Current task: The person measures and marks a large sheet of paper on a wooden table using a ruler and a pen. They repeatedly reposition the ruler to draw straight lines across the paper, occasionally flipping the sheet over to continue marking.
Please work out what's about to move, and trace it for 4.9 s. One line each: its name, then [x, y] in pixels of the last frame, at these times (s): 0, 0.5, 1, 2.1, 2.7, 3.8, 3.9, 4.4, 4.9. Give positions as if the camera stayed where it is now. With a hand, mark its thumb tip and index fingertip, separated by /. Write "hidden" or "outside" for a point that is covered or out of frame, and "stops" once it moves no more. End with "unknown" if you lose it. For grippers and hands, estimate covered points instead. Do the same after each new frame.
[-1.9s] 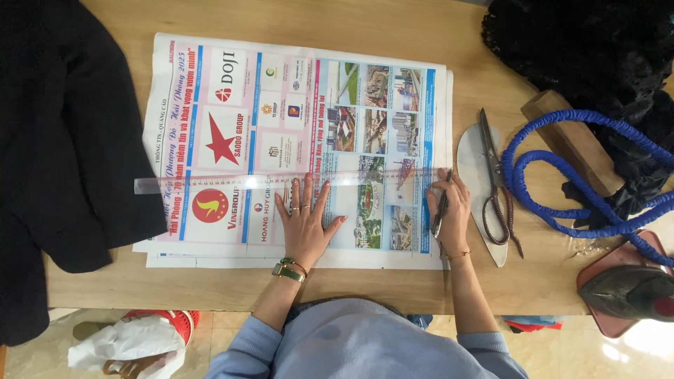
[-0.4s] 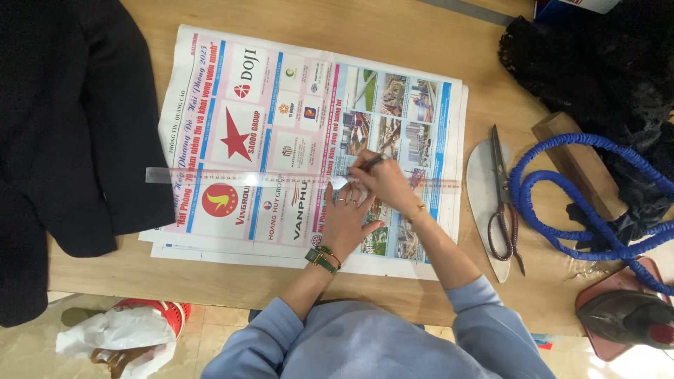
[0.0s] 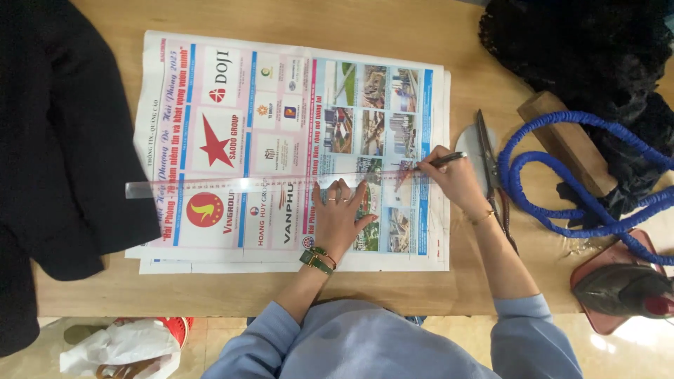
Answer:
clear plastic ruler: [284, 183] [282, 183] [284, 184] [312, 216] [323, 247] [323, 249] [323, 246] [326, 244] [292, 290]
black pen: [440, 161] [451, 159] [349, 183] [334, 267] [328, 286] [319, 289] [320, 285] [321, 284] [292, 336]
black jacket: [55, 158] [55, 158] [55, 158] outside outside stops
left hand: [375, 216]/[362, 184] [375, 215]/[363, 184] [330, 217]/[325, 208] outside [153, 231]/[135, 198] [214, 246]/[214, 240] [209, 250]/[208, 246] [206, 260]/[216, 240] [205, 259]/[218, 239]
right hand: [418, 165]/[425, 165] [430, 164]/[432, 165] [330, 188]/[332, 176] [323, 252]/[332, 249] [314, 273]/[325, 277] [312, 269]/[318, 279] [313, 268]/[319, 277] [316, 265]/[319, 275] [282, 318]/[293, 318]

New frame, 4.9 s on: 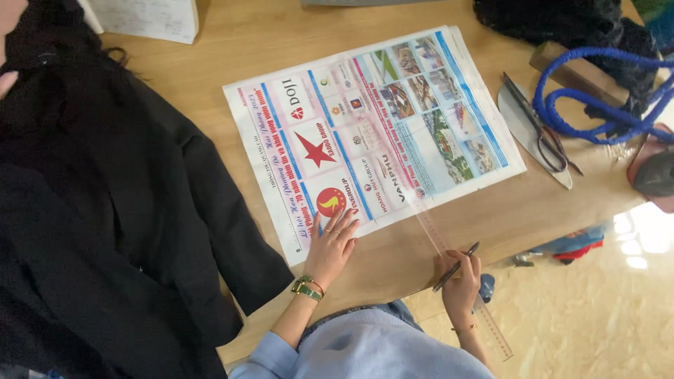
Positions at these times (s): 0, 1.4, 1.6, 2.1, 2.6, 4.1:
clear plastic ruler: [434, 234] [468, 222] [483, 227] [506, 182] [484, 193] [474, 212]
black pen: [456, 266] [488, 262] [498, 263] [522, 257] [504, 251] [499, 250]
newspaper sheet with red star logo: [366, 137] [370, 136] [368, 134] [368, 129] [363, 121] [355, 38]
left hand: [357, 239]/[359, 219] [391, 237]/[410, 212] [395, 218]/[398, 209] [383, 192]/[383, 191] [380, 168]/[385, 158] [388, 135]/[376, 104]
right hand: [440, 258]/[447, 254] [469, 249]/[483, 248] [480, 248]/[493, 248] [505, 240]/[519, 242] [487, 236]/[500, 238] [483, 239]/[489, 238]

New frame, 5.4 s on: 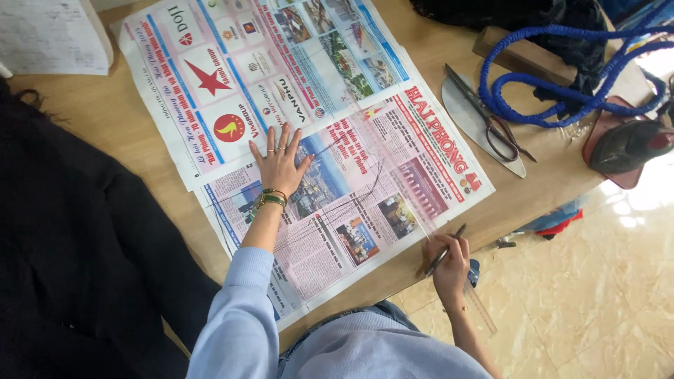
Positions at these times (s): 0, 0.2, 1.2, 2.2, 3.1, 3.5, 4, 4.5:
clear plastic ruler: [424, 221] [430, 255] [397, 253] [400, 250] [412, 254] [432, 255] [441, 254] [444, 251]
black pen: [445, 251] [448, 284] [430, 301] [434, 296] [447, 296] [464, 296] [469, 290] [470, 288]
newspaper sheet with red star logo: [260, 61] [258, 62] [245, 57] [245, 57] [245, 57] [260, 58] [267, 60] [320, 166]
left hand: [311, 156]/[300, 130] [317, 154]/[302, 128] [349, 171]/[339, 143] [353, 172]/[336, 141] [358, 175]/[343, 143] [276, 132]/[280, 123] [291, 117]/[290, 114] [383, 261]/[359, 230]
right hand: [426, 241]/[438, 236] [433, 272]/[439, 269] [419, 281]/[427, 278] [420, 277]/[429, 274] [430, 281]/[439, 287] [451, 275]/[458, 284] [459, 269]/[463, 278] [459, 274]/[463, 278]

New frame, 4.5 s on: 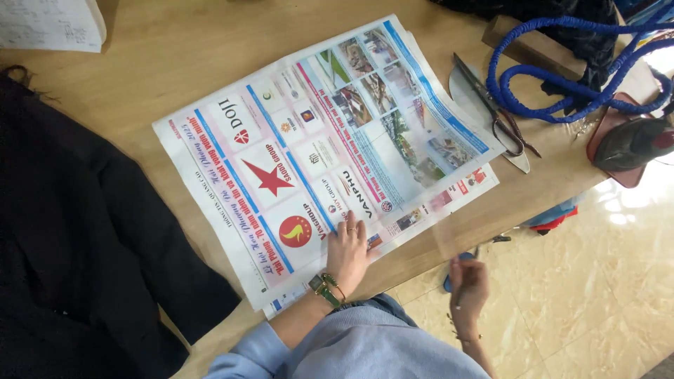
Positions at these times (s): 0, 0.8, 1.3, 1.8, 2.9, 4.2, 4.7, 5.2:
clear plastic ruler: [442, 240] [403, 239] [395, 224] [394, 224] [392, 227] [388, 212] stops
black pen: [467, 276] [446, 277] [437, 267] [437, 268] [406, 110] [371, 67] stops
left hand: [382, 251]/[359, 221] [364, 169]/[351, 141] [361, 168]/[344, 136] [362, 166]/[344, 137] stops
right hand: [456, 262]/[460, 266] [433, 269]/[441, 265] [420, 260]/[430, 257] [420, 263]/[428, 260] [386, 102]/[388, 104] [356, 60]/[358, 67] [362, 62]/[364, 67] [362, 59]/[363, 65]

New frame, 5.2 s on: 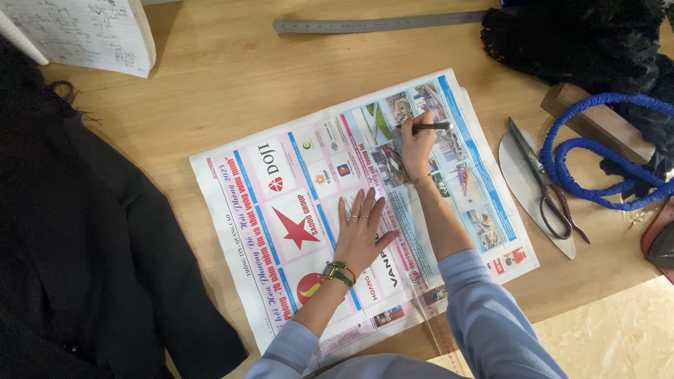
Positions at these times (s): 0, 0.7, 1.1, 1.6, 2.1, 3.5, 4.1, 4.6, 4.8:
clear plastic ruler: [419, 290] [420, 287] [420, 290] [436, 308] [435, 316] [440, 322] [441, 321] [422, 305] [423, 299]
black pen: [424, 126] [427, 127] [450, 127] [453, 337] [452, 358] [449, 355] [450, 354] [429, 191] [399, 161]
left hand: [399, 232]/[384, 199] [400, 231]/[383, 200] [398, 232]/[383, 201] [407, 242]/[388, 201] stops
right hand: [412, 118]/[413, 124] [414, 118]/[413, 125] [438, 115]/[438, 121] [432, 317]/[441, 314] [435, 334]/[439, 333] [437, 330]/[438, 332] [438, 331]/[440, 329] [403, 192]/[405, 187] [379, 170]/[384, 167]

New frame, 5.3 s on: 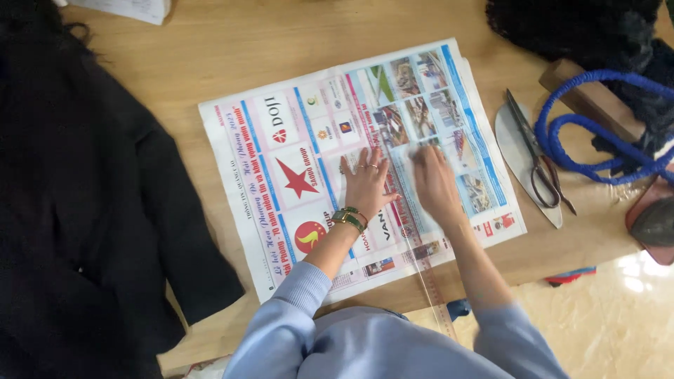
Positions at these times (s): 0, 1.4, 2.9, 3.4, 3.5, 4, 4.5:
clear plastic ruler: [413, 242] [368, 265] [359, 285] [358, 290] stops
black pen: [423, 154] [402, 331] [395, 351] [392, 330] stops
left hand: [399, 195]/[387, 161] [349, 248]/[344, 216] [323, 204]/[321, 185] [332, 212]/[328, 180] [334, 213]/[329, 181] [333, 214]/[331, 184] [332, 214]/[333, 189]
right hand: [414, 163]/[413, 160] [394, 323]/[398, 322] [386, 336]/[386, 347] [384, 329]/[388, 327] [380, 327]/[386, 325] [381, 326]/[388, 323] [384, 325]/[391, 326]

